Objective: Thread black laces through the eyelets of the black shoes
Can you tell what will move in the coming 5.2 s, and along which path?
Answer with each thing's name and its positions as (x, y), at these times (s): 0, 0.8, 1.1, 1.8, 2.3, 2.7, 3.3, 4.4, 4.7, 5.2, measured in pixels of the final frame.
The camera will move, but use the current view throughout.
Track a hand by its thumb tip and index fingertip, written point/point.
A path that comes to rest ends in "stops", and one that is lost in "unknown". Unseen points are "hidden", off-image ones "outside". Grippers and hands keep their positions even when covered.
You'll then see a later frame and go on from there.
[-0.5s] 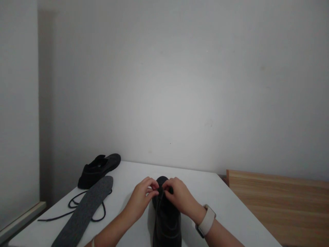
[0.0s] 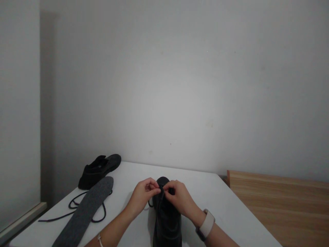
black shoelace: (162, 191) (177, 187) (176, 173) (172, 179) (172, 181) (170, 181) (171, 176) (177, 178) (176, 174) (175, 170)
left hand: (160, 190)/(158, 188) (171, 171)/(172, 177) (181, 179)/(182, 184) (175, 176)/(176, 182) (177, 179)/(178, 182) (175, 177)/(175, 182) (165, 177)/(168, 175) (168, 157)/(166, 160) (177, 161)/(177, 164) (177, 162)/(177, 167)
right hand: (166, 192)/(162, 192) (187, 160)/(185, 158) (175, 153)/(172, 154) (173, 189)/(176, 194) (168, 204)/(165, 185) (168, 199)/(163, 180) (182, 175)/(178, 179) (177, 159)/(174, 161) (172, 159)/(170, 158) (176, 161)/(175, 161)

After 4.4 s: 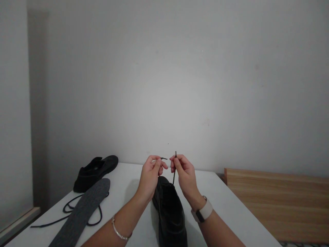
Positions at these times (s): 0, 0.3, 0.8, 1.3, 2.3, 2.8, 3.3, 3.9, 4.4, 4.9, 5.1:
black shoelace: (174, 177) (172, 173) (171, 170) (170, 169) (165, 189) (166, 188) (166, 191) (165, 188) (168, 182) stops
left hand: (164, 157)/(162, 160) (173, 161)/(173, 163) (174, 162)/(173, 166) (172, 159)/(172, 163) (156, 196)/(158, 199) (154, 195)/(156, 198) (157, 194)/(161, 197) (159, 197)/(165, 196) (166, 169)/(167, 171) (173, 179)/(172, 183) (171, 184)/(172, 187)
right hand: (173, 158)/(170, 160) (169, 158)/(166, 158) (173, 161)/(171, 161) (177, 157)/(176, 158) (175, 192)/(174, 194) (176, 191)/(175, 193) (174, 194)/(167, 193) (174, 194)/(167, 194) (171, 169)/(172, 171) (168, 171)/(167, 174) (171, 171)/(166, 176)

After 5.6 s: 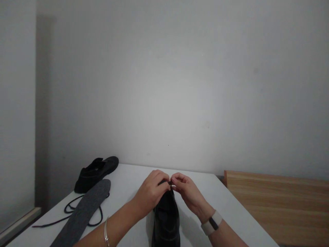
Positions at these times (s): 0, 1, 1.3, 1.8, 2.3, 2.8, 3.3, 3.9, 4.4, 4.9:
black leather shoe: (166, 216) (166, 216) (166, 216) (166, 216) (166, 216) (166, 216) (166, 216) (190, 196) (217, 186) (219, 187)
black leather shoe: (96, 174) (96, 174) (96, 174) (96, 174) (96, 174) (96, 174) (96, 174) (96, 174) (95, 173) (101, 164)
black shoelace: (170, 184) (168, 185) (169, 185) (168, 190) (169, 192) (168, 192) (217, 176) stops
left hand: (169, 187)/(171, 191) (170, 190)/(172, 181) (168, 189)/(168, 191) (172, 194)/(172, 198) (165, 194)/(169, 194) (166, 190)/(166, 194) (157, 189)/(156, 187) (104, 181)/(107, 175) (86, 174)/(89, 171) (98, 164)/(98, 163)
right hand: (172, 179)/(173, 182) (169, 182)/(169, 184) (172, 179)/(173, 177) (168, 182)/(168, 183) (167, 187)/(166, 189) (169, 189)/(168, 191) (174, 191)/(170, 190) (197, 207)/(198, 208) (224, 192)/(223, 188) (226, 193)/(223, 186)

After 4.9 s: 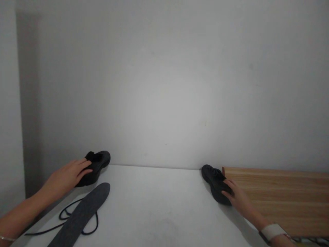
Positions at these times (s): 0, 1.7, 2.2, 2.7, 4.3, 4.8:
black leather shoe: (93, 168) (165, 222) (165, 222) (165, 222) hidden hidden
gray insole: (81, 216) (78, 223) outside (224, 240) hidden hidden
left hand: (92, 168)/(93, 166) (74, 226)/(71, 221) outside (153, 236)/(157, 217) unknown
right hand: (224, 190)/(221, 183) (177, 184)/(178, 177) outside (216, 224)/(209, 219) (159, 202)/(160, 193) (160, 197)/(162, 195)

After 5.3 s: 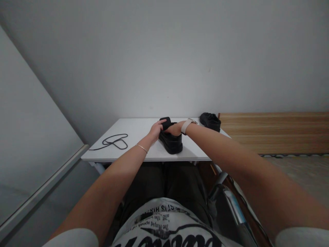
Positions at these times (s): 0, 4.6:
black leather shoe: (171, 139) (163, 175)

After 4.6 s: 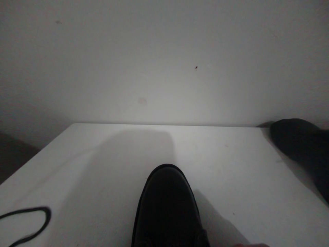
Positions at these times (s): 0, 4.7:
black shoelace: (36, 218) (57, 210)

